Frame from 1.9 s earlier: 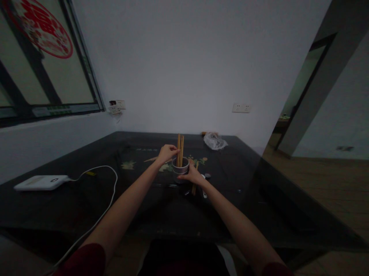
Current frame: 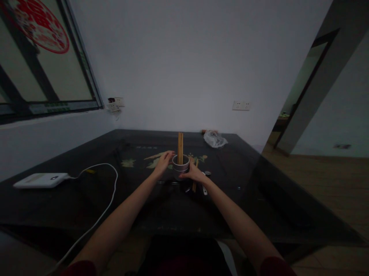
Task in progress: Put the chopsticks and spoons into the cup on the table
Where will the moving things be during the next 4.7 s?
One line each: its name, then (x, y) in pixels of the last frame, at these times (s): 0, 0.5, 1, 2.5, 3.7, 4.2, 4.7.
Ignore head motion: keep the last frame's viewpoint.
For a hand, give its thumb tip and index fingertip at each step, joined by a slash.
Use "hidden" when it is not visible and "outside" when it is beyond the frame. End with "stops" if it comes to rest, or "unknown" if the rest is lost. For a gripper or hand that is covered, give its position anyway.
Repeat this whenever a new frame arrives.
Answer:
pair of wooden chopsticks: (195, 183) (195, 183) (195, 183) (197, 170) stops
right hand: (179, 177)/(182, 158) (180, 177)/(182, 158) (180, 176)/(182, 158) (198, 164)/(200, 166) (197, 168)/(198, 165) stops

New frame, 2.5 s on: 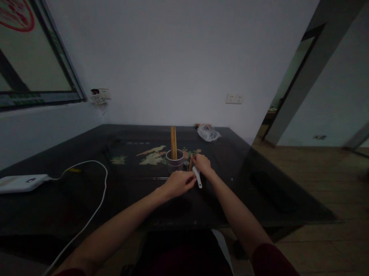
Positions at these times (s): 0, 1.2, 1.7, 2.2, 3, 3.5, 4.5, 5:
pair of wooden chopsticks: (191, 164) (189, 168) (191, 166) (191, 166) (192, 165) (190, 160) (196, 157) (194, 162)
right hand: (192, 158)/(193, 160) (190, 162)/(192, 158) (192, 161)/(194, 158) (191, 161)/(193, 160) (193, 159)/(194, 156) (189, 154)/(192, 152) (194, 161)/(195, 163) (192, 166)/(193, 167)

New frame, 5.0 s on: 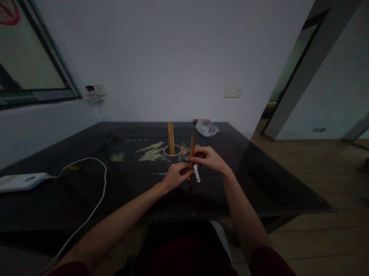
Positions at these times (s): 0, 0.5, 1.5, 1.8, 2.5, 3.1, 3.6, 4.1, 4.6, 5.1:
pair of wooden chopsticks: (192, 157) (194, 158) (195, 159) (195, 158) (196, 162) (200, 154) (182, 127) (177, 134) (178, 138) (177, 139)
left hand: (194, 171)/(193, 171) (194, 171)/(194, 172) (195, 172)/(195, 174) (193, 173)/(192, 171) (175, 161)/(165, 144) (177, 165)/(172, 152) stops
right hand: (190, 160)/(190, 161) (192, 161)/(193, 161) (193, 162)/(194, 161) (193, 161)/(194, 161) (195, 160)/(195, 160) (200, 148)/(201, 151) (180, 121)/(182, 125) (176, 134)/(177, 137) (175, 139)/(177, 141) (176, 140)/(178, 141)

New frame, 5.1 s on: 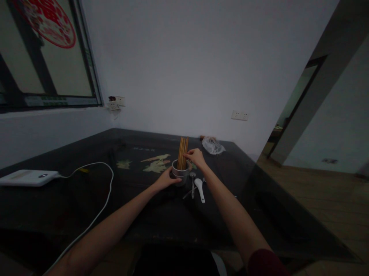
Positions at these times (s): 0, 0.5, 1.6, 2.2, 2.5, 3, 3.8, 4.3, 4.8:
right hand: (184, 155)/(186, 157) (184, 155)/(185, 158) (182, 154)/(184, 155) (183, 153)/(185, 155) (183, 155)/(185, 156) (182, 155)/(184, 156) (183, 155)/(184, 157) (192, 155)/(192, 160) (202, 172)/(200, 176)

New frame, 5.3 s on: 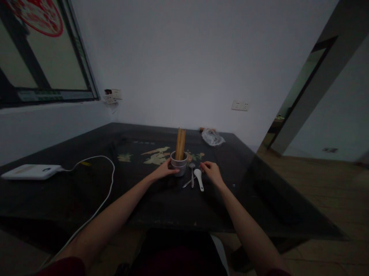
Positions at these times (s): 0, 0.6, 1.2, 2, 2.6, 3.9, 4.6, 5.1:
white soup spoon: (199, 179) (199, 179) (199, 179) (199, 178) (202, 176) (192, 175) (191, 177) (181, 157)
left hand: (179, 171)/(178, 159) (172, 156)/(170, 148) (167, 151)/(169, 152) (192, 184)/(197, 183) (191, 185)/(196, 184) (189, 169)/(187, 176) (189, 171)/(185, 178) (179, 153)/(177, 160)
right hand: (201, 163)/(200, 168) (200, 166)/(202, 174) (198, 176)/(202, 178) (198, 181)/(202, 178) (202, 178)/(204, 179) (193, 178)/(192, 182) (193, 182)/(189, 184) (189, 169)/(189, 170)

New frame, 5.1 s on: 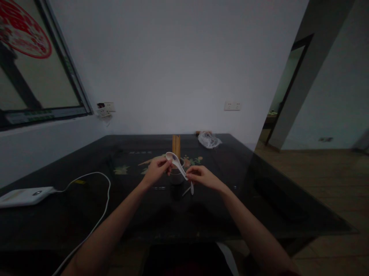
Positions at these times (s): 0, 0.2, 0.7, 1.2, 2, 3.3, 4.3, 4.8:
white soup spoon: (177, 164) (176, 158) (171, 152) (172, 159) (175, 163) stops
left hand: (174, 161)/(173, 168) (174, 156)/(173, 163) (167, 151)/(166, 155) (168, 155)/(166, 159) (172, 162)/(171, 164) (166, 157)/(169, 155) (168, 157)/(172, 157) (171, 159)/(175, 159)
right hand: (185, 176)/(186, 177) (182, 171)/(184, 173) (178, 162)/(180, 163) (175, 173)/(180, 159) (175, 175)/(178, 161) (176, 178)/(178, 160) (176, 178)/(179, 161) (194, 173)/(194, 164)

